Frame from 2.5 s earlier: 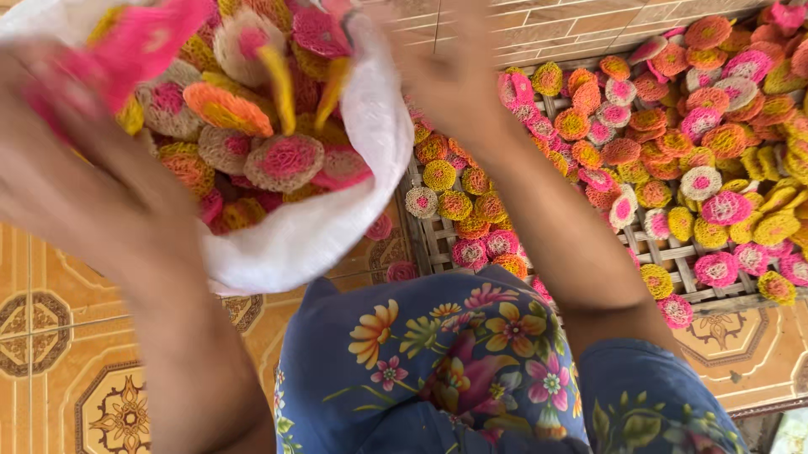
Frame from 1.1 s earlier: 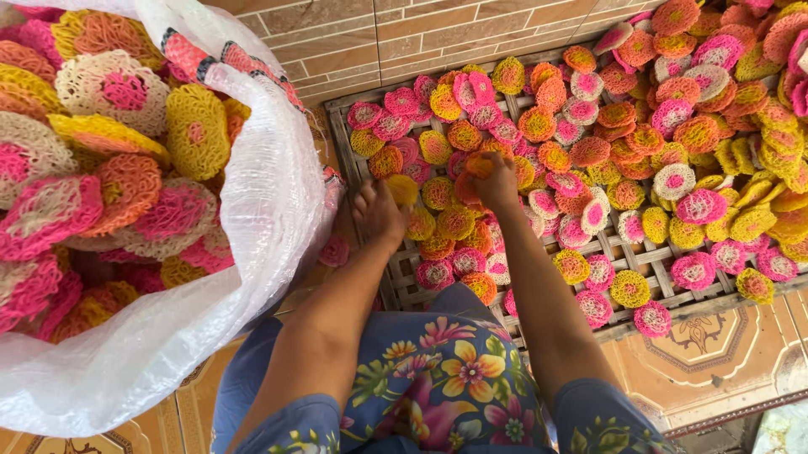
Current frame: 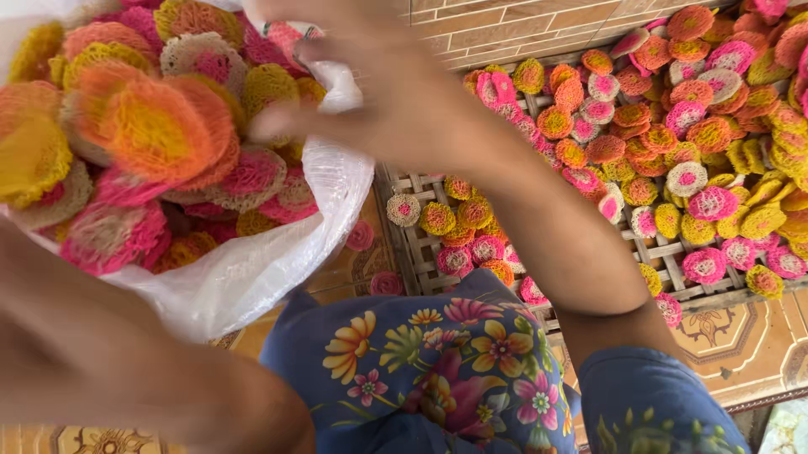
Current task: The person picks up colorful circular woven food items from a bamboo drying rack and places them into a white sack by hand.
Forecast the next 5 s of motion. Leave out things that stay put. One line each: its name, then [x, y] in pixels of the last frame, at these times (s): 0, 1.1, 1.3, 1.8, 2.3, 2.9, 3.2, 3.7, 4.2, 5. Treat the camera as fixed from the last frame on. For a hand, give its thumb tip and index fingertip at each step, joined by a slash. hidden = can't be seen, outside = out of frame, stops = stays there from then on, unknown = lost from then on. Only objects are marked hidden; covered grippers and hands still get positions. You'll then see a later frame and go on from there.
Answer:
handful of orange and yellow crackers: [151, 126] [174, 93] stops
yellow crackers with orange centers: [23, 145] [78, 120] [78, 120] [78, 120] hidden hidden hidden hidden hidden hidden
small stack of yellow crackers: hidden [426, 219] [422, 219] [461, 186] [13, 59] [67, 122] stops
stack of yellow and orange crackers: hidden [482, 179] [473, 180] [518, 156] [280, 31] [230, 141] stops
handful of pink, yellow and orange crackers: hidden hidden hidden hidden hidden [480, 162] [453, 184] [493, 165] [480, 184] [474, 50]
handful of orange and pink crackers: hidden hidden hidden hidden hidden hidden [460, 224] [473, 203] [459, 214] [287, 317]
left hand: [266, 222]/[46, 175] [437, 240]/[411, 196] [430, 240]/[407, 195] [449, 212]/[449, 172] [88, 166]/outside [455, 229]/[434, 190] [457, 238]/[447, 211] [476, 217]/[454, 187] [464, 223]/[454, 204] [293, 322]/[216, 276]
right hand: [317, 118]/[313, 33] [487, 179]/[494, 166] [472, 191]/[497, 168] [522, 163]/[512, 155] [300, 64]/outside [472, 168]/[503, 142] [458, 186]/[470, 170] [490, 177]/[503, 140] [478, 203]/[490, 162] [448, 102]/[478, 20]

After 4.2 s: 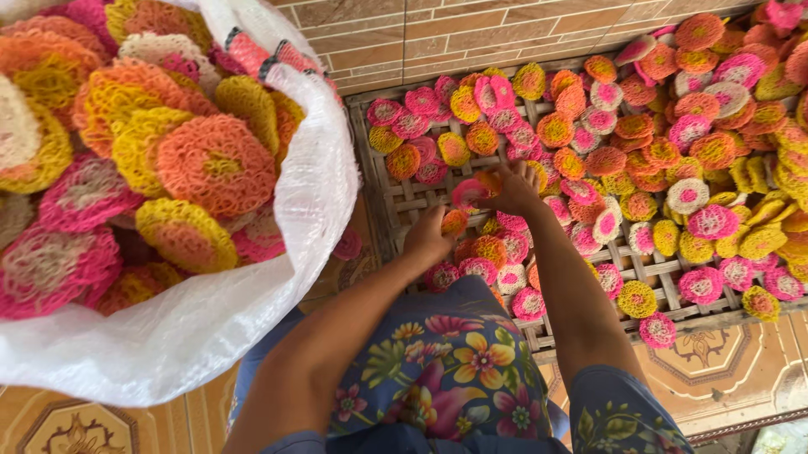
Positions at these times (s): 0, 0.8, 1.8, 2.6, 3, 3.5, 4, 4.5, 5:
white woven sack: [151, 195] [151, 195] [45, 202] [3, 193] outside [92, 199] stops
handful of pink, yellow and orange crackers: [476, 190] [473, 84] hidden hidden hidden hidden hidden hidden hidden
handful of orange and pink crackers: [452, 223] outside hidden hidden hidden hidden hidden hidden hidden
left hand: [457, 233]/[448, 212] [231, 435]/[103, 434] outside outside outside [386, 245]/[355, 222] [441, 291]/[393, 232] [440, 294]/[398, 250] [383, 200]/[362, 211]
right hand: [472, 210]/[488, 168] [440, 142]/[480, 48] outside outside [39, 158]/outside [417, 142]/[427, 116] [388, 197]/[379, 159] [432, 147]/[441, 109] [439, 173]/[440, 159]

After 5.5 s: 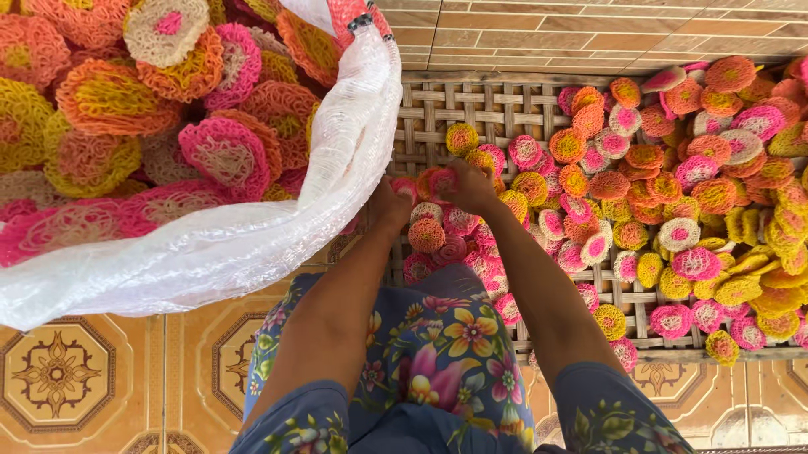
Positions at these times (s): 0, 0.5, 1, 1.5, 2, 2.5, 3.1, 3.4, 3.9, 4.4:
stack of pink and orange crackers: [403, 190] [444, 153] [467, 129] [515, 219] [155, 41] [155, 41] [155, 41] [155, 41] hidden hidden
handful of pink and yellow crackers: [438, 184] [513, 138] [510, 115] [489, 126] [213, 132] stops
stack of pink and yellow crackers: hidden hidden hidden hidden hidden hidden [404, 177] [495, 113] [112, 120] [112, 120]
orange woven crackers: hidden hidden hidden hidden hidden [436, 224] [442, 260] [319, 265] [145, 37] [145, 37]
left hand: [406, 193]/[386, 176] [455, 151]/[453, 149] [455, 124]/[455, 118] [459, 249]/[469, 201] [449, 202]/[430, 126] [428, 241]/[428, 195] [420, 279]/[443, 250] [252, 308]/[193, 300] [494, 208]/[480, 156] [452, 248]/[436, 227]
right hand: [438, 198]/[446, 162] [523, 142]/[522, 122] [507, 121]/[508, 108] [499, 120]/[530, 104] [489, 34]/[487, 43] [459, 225]/[477, 173] [398, 191]/[412, 163] [474, 142]/[522, 128] [493, 100]/[528, 51] [478, 189]/[498, 170]

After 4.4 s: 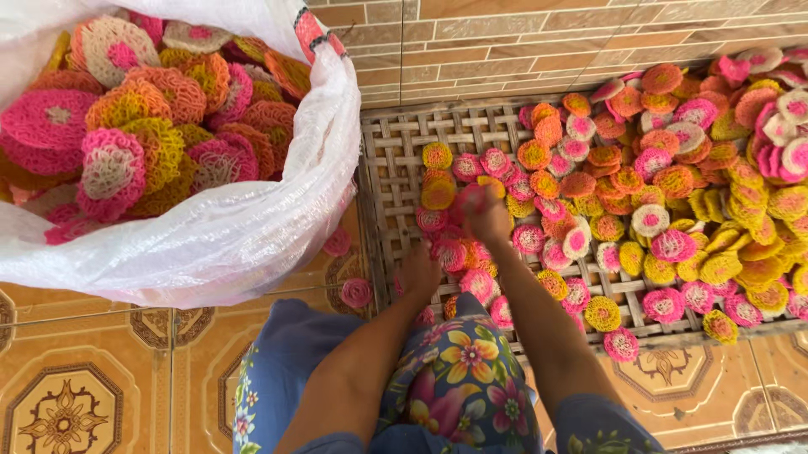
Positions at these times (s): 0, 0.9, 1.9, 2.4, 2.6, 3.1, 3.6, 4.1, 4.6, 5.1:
stack of pink crackers: hidden [424, 216] [413, 190] [419, 192] [488, 168] [68, 134] [92, 90] stops
handful of pink, orange and yellow crackers: hidden hidden [436, 144] [439, 173] [414, 179] [187, 113] [217, 153] stops
stack of yellow and pink crackers: hidden hidden hidden hidden hidden hidden [464, 203] [435, 176] [440, 191] [508, 174]
left hand: [444, 260]/[427, 241] [420, 213]/[414, 218] [425, 191]/[404, 171] [410, 188]/[391, 177] [487, 171]/[466, 128] [90, 143]/[82, 183] [424, 246]/[403, 212] [394, 163]/[432, 161] [430, 177]/[439, 167] [483, 196]/[480, 123]
right hand: [459, 200]/[475, 181] [424, 226]/[442, 200] [439, 150]/[440, 144] [427, 177]/[454, 158] [488, 188]/[462, 152] [383, 31]/outside [459, 212]/[471, 184] [446, 179]/[451, 163] [474, 169]/[477, 154] [513, 157]/[533, 134]

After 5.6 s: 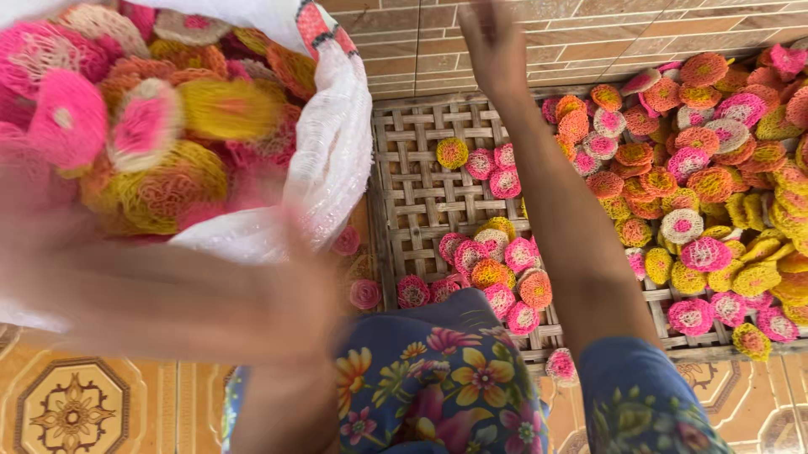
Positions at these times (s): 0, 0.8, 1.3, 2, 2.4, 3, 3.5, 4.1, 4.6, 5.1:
white woven sack: [177, 151] [177, 151] [177, 151] [177, 151] [177, 151] [133, 139] [222, 143] [229, 117] [251, 161] [251, 161]
stack of yellow and pink crackers: [151, 120] [192, 126] [192, 126] [192, 126] hidden hidden hidden hidden hidden hidden
pink and white crackers: hidden [486, 254] [437, 181] [513, 179] outside hidden hidden hidden hidden hidden
pink and yellow crackers: hidden [480, 195] [458, 155] [432, 161] [303, 31] [77, 137] stops
left hand: [153, 145]/[15, 110] [488, 265]/[469, 245] [441, 183]/[428, 171] [520, 193]/[501, 159] [27, 130]/outside outside outside [88, 277]/[21, 137] [465, 328]/[485, 282] [469, 306]/[480, 266]
right hand: [462, 14]/[466, 18] [473, 185]/[491, 173] [449, 165]/[470, 153] [424, 155]/[444, 133] [297, 61]/outside outside [258, 107]/[281, 41] [125, 173]/[82, 75] [541, 267]/[567, 230] [496, 313]/[526, 274]

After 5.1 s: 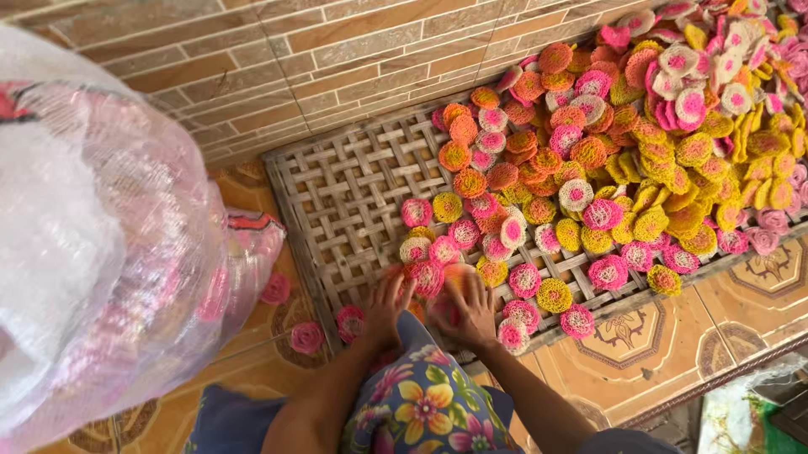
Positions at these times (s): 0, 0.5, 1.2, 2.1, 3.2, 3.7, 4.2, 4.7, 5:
stack of yellow crackers: hidden hidden hidden [404, 242] [380, 228] [135, 291] outside stops
yellow cracker with orange center: hidden hidden hidden hidden [414, 195] [383, 89] [182, 208] outside outside
yellow woven cracker: hidden hidden hidden hidden hidden hidden hidden [392, 213] [353, 192]
left hand: [409, 324]/[408, 281] [435, 333]/[429, 274] [428, 294]/[422, 255] [386, 311]/[393, 287] [350, 218]/[372, 219] outside unknown
right hand: [436, 322]/[453, 276] [501, 193]/[516, 158] [482, 206]/[498, 180] [414, 228]/[423, 208] [407, 208]/[414, 181] [336, 163]/[377, 106] [122, 156]/[133, 123] [373, 226]/[370, 216] [347, 189]/[351, 177]

